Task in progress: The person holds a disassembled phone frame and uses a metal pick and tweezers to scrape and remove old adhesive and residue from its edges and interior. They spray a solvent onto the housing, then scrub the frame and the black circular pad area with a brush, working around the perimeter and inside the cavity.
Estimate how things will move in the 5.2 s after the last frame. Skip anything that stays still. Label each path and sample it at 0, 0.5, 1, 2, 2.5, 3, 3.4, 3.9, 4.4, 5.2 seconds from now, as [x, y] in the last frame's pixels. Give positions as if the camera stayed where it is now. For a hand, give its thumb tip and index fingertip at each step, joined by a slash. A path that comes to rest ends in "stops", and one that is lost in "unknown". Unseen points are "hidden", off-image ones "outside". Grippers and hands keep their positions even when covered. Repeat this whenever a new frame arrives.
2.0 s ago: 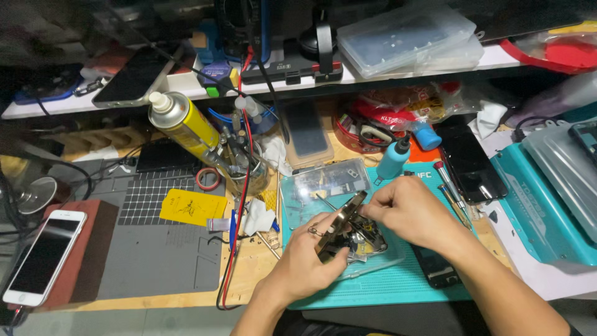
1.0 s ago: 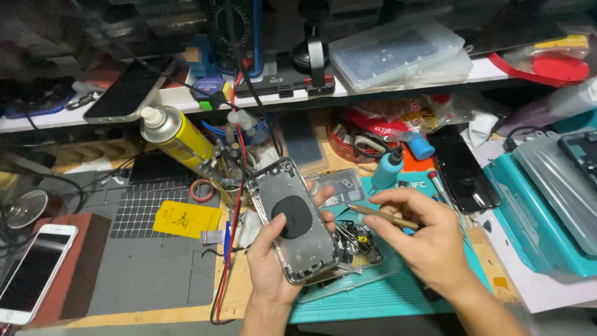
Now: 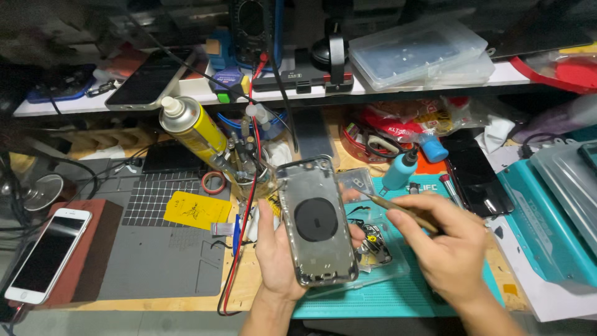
metal phone housing with black circular pad: [316, 222] [346, 241] [347, 246] [350, 248] [348, 241] [344, 233] [340, 230] [340, 226] [337, 225] [321, 221]
slim brass-colored precision screwdriver: [401, 211] [354, 239] [356, 238] [358, 241] [360, 234] [361, 226] [361, 224] [363, 221] [362, 220] [391, 218]
left hand: [265, 199]/[339, 192] [313, 202]/[353, 203] [317, 205]/[361, 207] [319, 206]/[362, 209] [314, 206]/[357, 207] [311, 205]/[349, 200] [308, 203]/[349, 201] [309, 204]/[352, 205] [307, 204]/[351, 209] [299, 198]/[336, 209]
right hand: [394, 214]/[400, 200] [361, 254]/[356, 236] [361, 253]/[357, 234] [362, 253]/[361, 236] [353, 246]/[357, 219] [352, 228]/[353, 217] [349, 234]/[350, 215] [353, 230]/[351, 216] [353, 227]/[351, 218] [381, 221]/[382, 216]

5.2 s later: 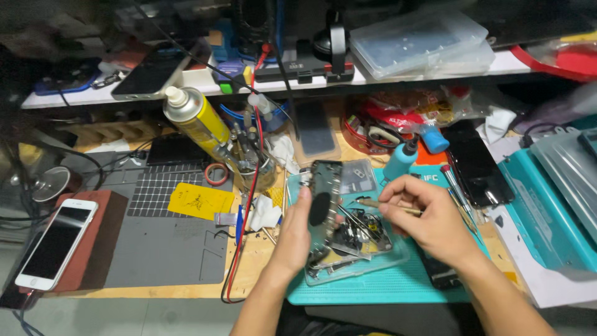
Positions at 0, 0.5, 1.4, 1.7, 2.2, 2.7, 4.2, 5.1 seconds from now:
metal phone housing with black circular pad: [323, 211] [295, 208] [295, 205] [317, 203] [335, 208] [337, 215] [339, 218] [332, 215]
slim brass-colored precision screwdriver: [392, 207] [400, 205] [370, 195] [409, 193] [391, 171] [401, 173] [353, 233] [347, 227]
left hand: [301, 188]/[337, 200] [274, 191]/[311, 197] [262, 189]/[307, 184] [307, 207]/[301, 173] [302, 279]/[298, 180] [300, 187]/[364, 193] [304, 187]/[347, 188] [297, 194]/[339, 190]
right hand: [382, 210]/[383, 205] [390, 209]/[395, 200] [363, 199]/[361, 201] [388, 186]/[389, 176] [372, 171]/[373, 163] [393, 180]/[382, 156] [346, 239]/[348, 225] [338, 235]/[340, 219]

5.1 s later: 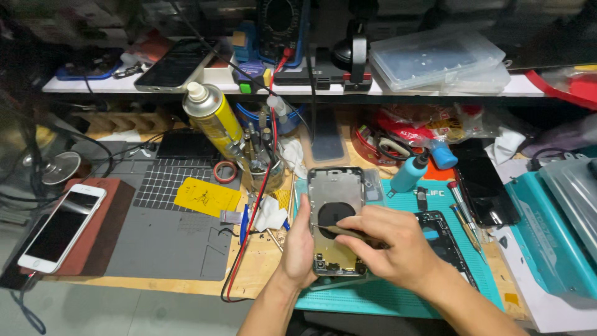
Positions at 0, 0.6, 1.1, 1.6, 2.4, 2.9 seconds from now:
left hand: [303, 197]/[346, 197] [300, 195]/[334, 187] [305, 196]/[342, 192] [296, 189]/[329, 182] [305, 196]/[342, 193] [296, 192]/[328, 184]
right hand: [342, 241]/[346, 225] [340, 233]/[340, 224] [343, 233]/[344, 225] [339, 232]/[337, 221] [354, 238]/[345, 228] [346, 224]/[345, 213]

